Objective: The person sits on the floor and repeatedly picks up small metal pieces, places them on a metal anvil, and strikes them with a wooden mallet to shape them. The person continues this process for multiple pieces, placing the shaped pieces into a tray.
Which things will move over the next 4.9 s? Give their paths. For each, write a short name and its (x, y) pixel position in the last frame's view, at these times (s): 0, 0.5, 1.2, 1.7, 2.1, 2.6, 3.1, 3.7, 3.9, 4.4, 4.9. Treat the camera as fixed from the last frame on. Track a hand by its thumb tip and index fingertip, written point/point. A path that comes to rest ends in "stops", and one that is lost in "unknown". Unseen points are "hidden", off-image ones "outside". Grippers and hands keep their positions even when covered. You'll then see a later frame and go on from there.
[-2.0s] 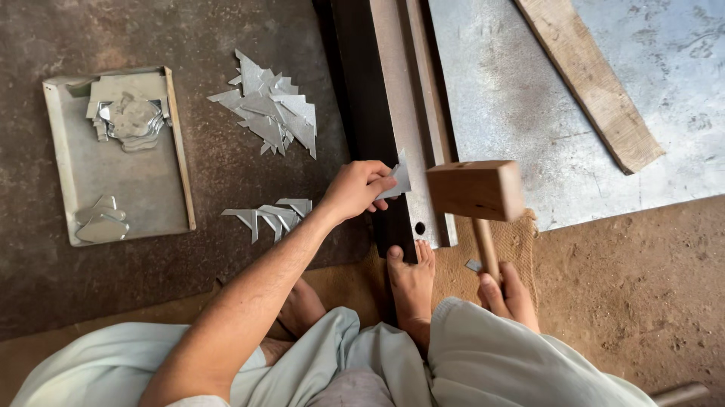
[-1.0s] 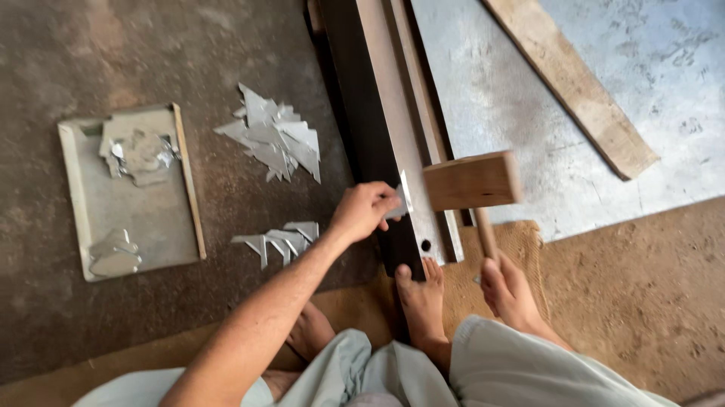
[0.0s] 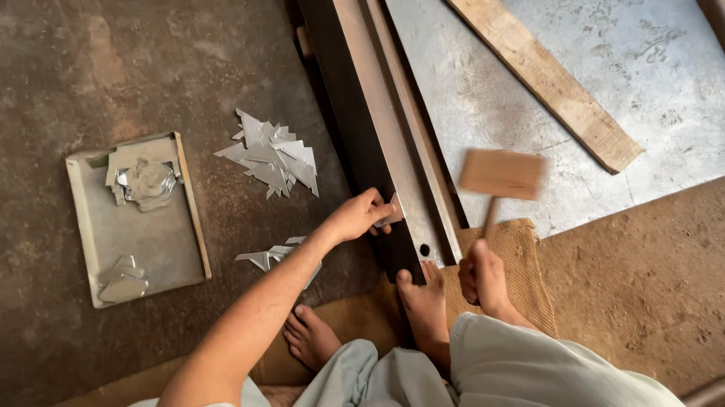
wooden mallet: (501, 187) (543, 191) (511, 210) (458, 227) (416, 250) (430, 255) (449, 253) (493, 257) (467, 240) (470, 238) (484, 238)
triangular sheet metal piece: (392, 211) (443, 205) (438, 211) (394, 213) hidden hidden hidden hidden hidden hidden hidden
triangular sheet metal piece: hidden hidden hidden hidden hidden (305, 218) (371, 230) (373, 232) (373, 232) (376, 233) (373, 227)
left hand: (394, 207)/(385, 211) (445, 191)/(438, 195) (430, 195)/(425, 197) (372, 213)/(370, 213) (264, 226)/(246, 204) (297, 219)/(289, 215) (370, 234)/(365, 220) (373, 238)/(367, 223) (374, 236)/(367, 219) (375, 237)/(363, 220) (377, 239)/(361, 215)
right hand: (478, 244)/(473, 265) (515, 263)/(516, 266) (490, 269)/(482, 278) (389, 274)/(396, 267) (375, 292)/(390, 282) (377, 297)/(389, 286) (378, 306)/(392, 290) (377, 308)/(391, 291) (375, 304)/(394, 289) (380, 304)/(404, 290) (436, 296)/(432, 306)

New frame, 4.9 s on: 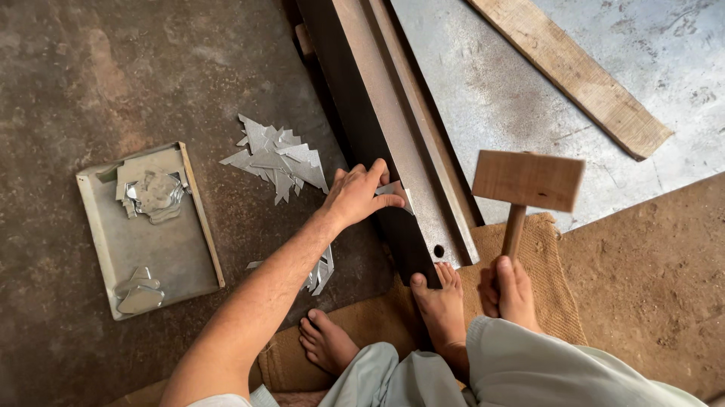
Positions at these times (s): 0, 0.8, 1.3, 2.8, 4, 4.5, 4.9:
wooden mallet: (526, 192) (528, 187) (548, 177) hidden (522, 167) (586, 147) (474, 170)
triangular sheet metal piece: (397, 193) (433, 157) (441, 188) (405, 176) (411, 178) (410, 179) (406, 184)
left hand: (403, 206)/(383, 182) (434, 170)/(428, 167) (454, 181)/(452, 190) (407, 171)/(403, 168) (410, 186)/(405, 189) (411, 186)/(399, 189) (408, 187)/(397, 193)
right hand: (475, 261)/(469, 273) (524, 263)/(525, 275) (522, 247)/(519, 258) unknown

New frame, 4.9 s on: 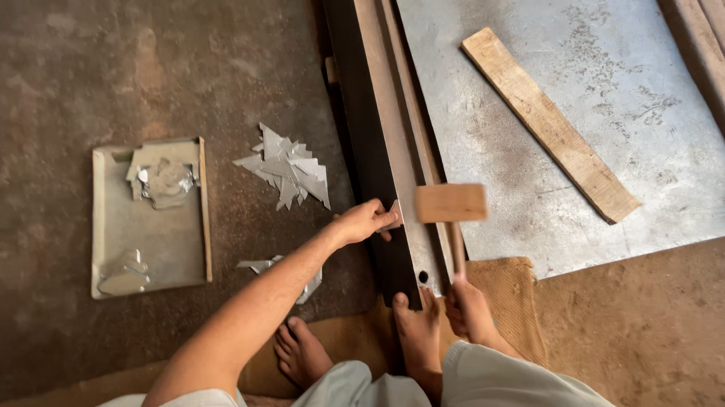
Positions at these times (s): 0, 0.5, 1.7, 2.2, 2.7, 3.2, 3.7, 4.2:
wooden mallet: (452, 211) (578, 201) (460, 239) (427, 202) (431, 204) (444, 201) (470, 214) (476, 240)
long steel rail anvil: (385, 138) (385, 138) (385, 138) (383, 123) (379, 113) (387, 118) stops
triangular sheet metal piece: (394, 217) (434, 226) (278, 238) stops
triangular sheet metal piece: hidden hidden hidden hidden hidden hidden (313, 174) (402, 217)
left hand: (394, 216)/(384, 220) (440, 206)/(438, 206) (325, 220)/(311, 203) (401, 272)/(387, 247) (409, 272)/(382, 248) (284, 165)/(261, 148) (308, 175)/(299, 169) (401, 218)/(398, 209)
right hand: (468, 272)/(465, 297) (530, 280)/(531, 286) (464, 316)/(467, 327) (406, 282)/(427, 265) (417, 284)/(430, 264) (419, 279)/(438, 257) (449, 287)/(458, 284) (478, 303)/(479, 312)

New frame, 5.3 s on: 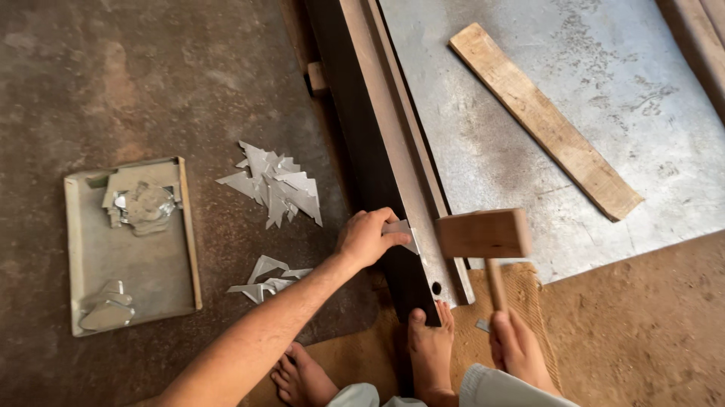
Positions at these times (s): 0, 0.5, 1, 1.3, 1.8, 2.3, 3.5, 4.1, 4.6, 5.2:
wooden mallet: (485, 243) (458, 244) (527, 243) (526, 217) (520, 204) (644, 206) (574, 216) (463, 218) (512, 214) (588, 220)
triangular sheet metal piece: (401, 234) (399, 233) (448, 194) (449, 223) (467, 246) (401, 227) (406, 222) (406, 221) (403, 228) (455, 233)
left hand: (409, 239)/(394, 229) (408, 242)/(385, 224) (430, 209)/(429, 206) (437, 223)/(433, 226) (480, 249)/(475, 242) (416, 222)/(415, 227) (400, 228)/(401, 233) (402, 229)/(400, 233) (404, 227)/(393, 228) (448, 220)/(443, 220)
right hand: (502, 316)/(493, 328) (486, 311)/(479, 325) (512, 318)/(509, 327) (502, 289)/(501, 295) (496, 288)/(503, 286) (544, 240)/(548, 236) (537, 306)/(519, 306) (499, 290)/(489, 304) (491, 285)/(485, 302) (542, 298)/(542, 306)

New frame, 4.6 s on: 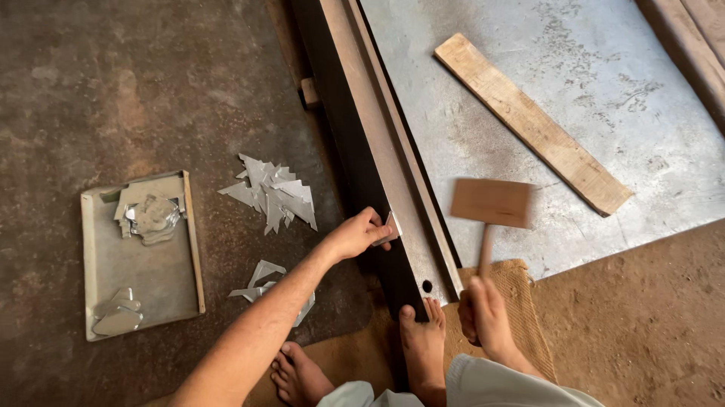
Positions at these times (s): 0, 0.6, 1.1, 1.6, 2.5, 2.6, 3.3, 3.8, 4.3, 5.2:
wooden mallet: (492, 213) (564, 216) (493, 235) (449, 252) (437, 250) (440, 250) (451, 242) (606, 260) (440, 230) (447, 223)
triangular sheet metal piece: (390, 230) (442, 234) (444, 237) (330, 257) hidden hidden hidden hidden hidden hidden
triangular sheet metal piece: hidden hidden hidden hidden (283, 214) (333, 218) (384, 221) stops
left hand: (390, 229)/(381, 230) (435, 221)/(430, 222) (430, 220)/(428, 223) (315, 252)/(313, 254) (286, 215)/(290, 217) (330, 219)/(334, 222) (379, 222)/(375, 210) (384, 222)/(379, 211) (385, 222)/(380, 214) (387, 228)/(372, 214)
right hand: (474, 282)/(469, 299) (521, 293)/(522, 301) (497, 307)/(491, 316) (397, 300)/(406, 289) (403, 287)/(427, 282) (439, 302)/(452, 295) (458, 308)/(462, 310) (534, 308)/(517, 297) (468, 304)/(467, 303) (467, 289)/(464, 302)

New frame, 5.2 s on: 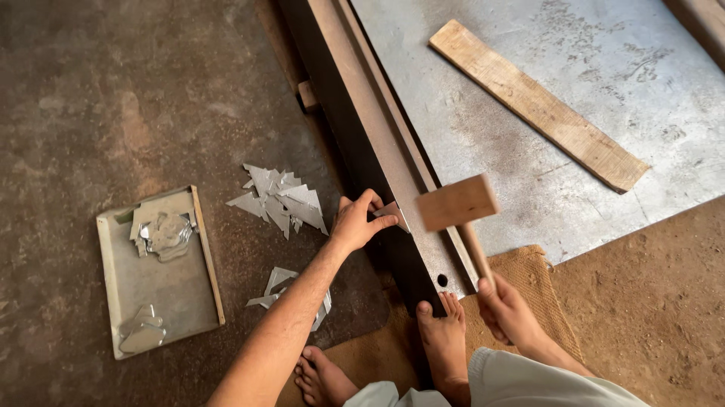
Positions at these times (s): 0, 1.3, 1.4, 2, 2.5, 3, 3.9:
wooden mallet: (459, 213) (512, 184) (507, 169) (634, 195) (485, 213) (563, 182) (465, 209)
triangular sheet metal piece: (392, 215) (475, 252) (482, 258) (395, 216) (400, 217) stops
left hand: (397, 223)/(380, 210) (469, 246)/(467, 240) (482, 256)/(483, 247) (393, 216)/(395, 214) (397, 218)/(398, 213) (401, 218)/(400, 216) (403, 219)/(397, 224)
right hand: (486, 280)/(484, 294) (495, 268)/(506, 268) (482, 257)/(492, 246) (514, 184)/(520, 174) (481, 285)/(483, 286) (528, 273)/(521, 272) (491, 276)/(490, 287)

